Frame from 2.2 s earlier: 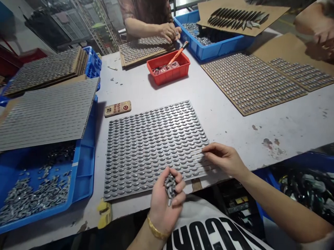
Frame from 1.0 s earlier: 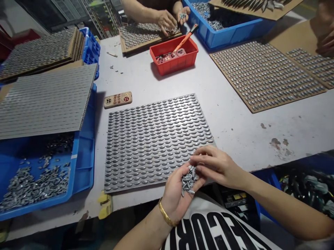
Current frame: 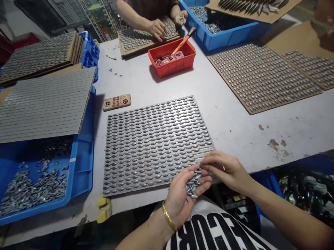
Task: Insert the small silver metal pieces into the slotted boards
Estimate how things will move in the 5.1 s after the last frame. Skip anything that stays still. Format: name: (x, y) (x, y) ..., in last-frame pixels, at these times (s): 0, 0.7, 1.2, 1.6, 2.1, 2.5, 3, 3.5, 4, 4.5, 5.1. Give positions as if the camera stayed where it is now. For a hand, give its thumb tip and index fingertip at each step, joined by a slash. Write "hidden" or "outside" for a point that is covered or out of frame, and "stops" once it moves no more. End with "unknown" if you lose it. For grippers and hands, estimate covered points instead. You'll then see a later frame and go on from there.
handful of small silver metal pieces: (194, 183) (194, 189) (193, 187) (196, 190) (193, 188) (196, 188) (201, 194) (195, 195) (196, 197) (198, 200) (201, 205)
left hand: (195, 172)/(200, 166) (198, 171)/(201, 172) (196, 168)/(199, 175) (199, 177)/(200, 170) (196, 172)/(196, 173) (199, 172)/(203, 172) (204, 180)/(203, 177) (202, 180)/(201, 177) (201, 180)/(200, 177) (202, 183)/(202, 182) (203, 191)/(203, 186)
right hand: (208, 167)/(201, 167) (200, 155)/(197, 156) (206, 177)/(196, 173) (207, 161)/(200, 161) (208, 168)/(202, 165) (209, 177)/(201, 174) (209, 165)/(202, 164) (204, 164)/(201, 166) (206, 164)/(202, 168) (211, 187)/(202, 180) (212, 174)/(202, 170)

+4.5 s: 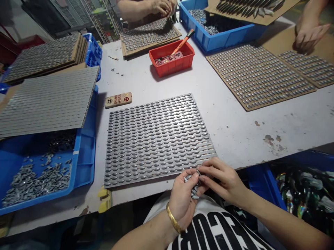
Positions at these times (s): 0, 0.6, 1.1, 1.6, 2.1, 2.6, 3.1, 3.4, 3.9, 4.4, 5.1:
handful of small silver metal pieces: (194, 188) (197, 194) (194, 191) (191, 186) (197, 199) (195, 200) (194, 192) (194, 177) (191, 177) (189, 174) (198, 171)
small silver metal piece: hidden hidden hidden hidden hidden hidden (202, 175) (210, 161) (200, 143) (200, 143) hidden
left hand: (198, 172)/(198, 173) (199, 181)/(199, 177) (191, 174)/(198, 174) (187, 171)/(194, 167) (197, 182)/(200, 179) (201, 183)/(201, 179) (199, 175)/(198, 174) (192, 161)/(198, 162) (195, 162)/(195, 161) (193, 156)/(192, 163) (204, 159)/(202, 160)
right hand: (207, 176)/(198, 171) (209, 166)/(198, 162) (207, 166)/(199, 164) (206, 180)/(197, 173) (215, 172)/(208, 168) (209, 169)/(200, 168) (210, 176)/(203, 172) (215, 163)/(213, 159) (207, 147)/(198, 145) (208, 147)/(199, 147) (210, 162)/(204, 159)

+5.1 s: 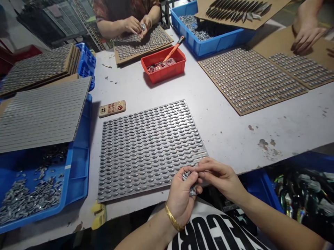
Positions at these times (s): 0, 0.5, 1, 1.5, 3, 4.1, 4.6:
handful of small silver metal pieces: (190, 184) (194, 186) (195, 190) (194, 191) (191, 188) (191, 192) (192, 189)
small silver metal piece: (192, 169) (199, 166) (204, 150) (202, 151) hidden hidden hidden
left hand: (197, 171)/(195, 171) (195, 168)/(202, 166) (197, 174)/(197, 173) (198, 174)/(198, 176) (195, 170)/(196, 175) (195, 174)/(195, 173) (201, 176)/(198, 174)
right hand: (203, 174)/(197, 171) (206, 170)/(200, 167) (213, 152)/(209, 151) (205, 151)/(204, 152) (203, 175)/(199, 177) (205, 159)/(195, 159) (207, 178)/(204, 181)

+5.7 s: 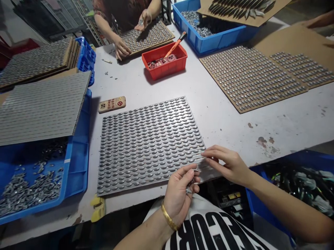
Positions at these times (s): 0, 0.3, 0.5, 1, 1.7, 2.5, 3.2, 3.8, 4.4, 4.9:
handful of small silver metal pieces: (190, 185) (189, 183) (184, 181) (192, 184) (192, 188) (191, 186) (190, 180) (183, 186) (188, 192) (186, 185)
small silver metal piece: (197, 170) (203, 177) (201, 160) (197, 157) hidden hidden hidden hidden hidden hidden
left hand: (195, 170)/(195, 167) (199, 174)/(196, 172) (186, 170)/(189, 166) (194, 172)/(196, 171) (193, 168)/(200, 174) (198, 172)/(197, 170) (201, 176)/(196, 173) (184, 174)/(188, 172) (194, 179)/(196, 176) (196, 177)/(192, 175)
right hand: (209, 161)/(201, 158) (206, 174)/(202, 177) (208, 162)/(201, 163) (205, 160)/(196, 160) (214, 163)/(209, 160) (209, 156)/(204, 156) (203, 174)/(200, 175) (209, 164)/(200, 163) (206, 162)/(198, 163) (207, 169)/(198, 166)

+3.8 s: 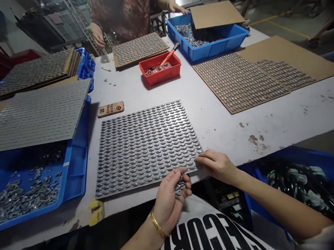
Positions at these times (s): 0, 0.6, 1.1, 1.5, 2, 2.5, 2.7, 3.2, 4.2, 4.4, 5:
handful of small silver metal pieces: (180, 183) (185, 189) (182, 182) (188, 180) (179, 181) (188, 188) (187, 187) (184, 182) (189, 184) (189, 188) (189, 187)
left hand: (181, 172)/(185, 170) (190, 176)/(192, 173) (191, 173)/(189, 172) (188, 165)/(191, 168) (181, 171)/(183, 167) (193, 177)/(194, 174) (193, 174)/(194, 174) (192, 173)/(191, 172) (196, 176)/(195, 179) (190, 177)/(195, 175) (192, 174)/(195, 175)
right hand: (205, 162)/(196, 162) (202, 160)/(194, 162) (202, 166)/(193, 164) (201, 171)/(199, 168) (211, 158)/(206, 157) (206, 157)/(201, 159) (208, 158)/(201, 159) (208, 160)/(200, 158) (204, 179)/(199, 176) (206, 169)/(198, 165) (206, 167)/(196, 164)

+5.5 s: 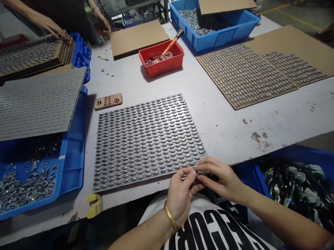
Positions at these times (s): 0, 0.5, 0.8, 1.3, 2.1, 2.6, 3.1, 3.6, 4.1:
handful of small silver metal pieces: (189, 180) (190, 181) (192, 182) (191, 183) (192, 188) (192, 189) (192, 186) (194, 189) (194, 194)
left hand: (194, 171)/(196, 174) (200, 174)/(197, 176) (200, 175)/(198, 173) (195, 174)/(196, 167) (192, 177)/(194, 173) (191, 173)/(198, 177) (189, 172)/(196, 172) (194, 174)/(202, 174) (196, 179)/(202, 181)
right hand: (202, 177)/(196, 173) (210, 173)/(208, 177) (212, 160)/(204, 161) (212, 165)/(202, 162) (209, 169)/(203, 167) (204, 163)/(199, 165) (204, 177)/(195, 171) (215, 179)/(207, 178) (212, 166)/(205, 166)

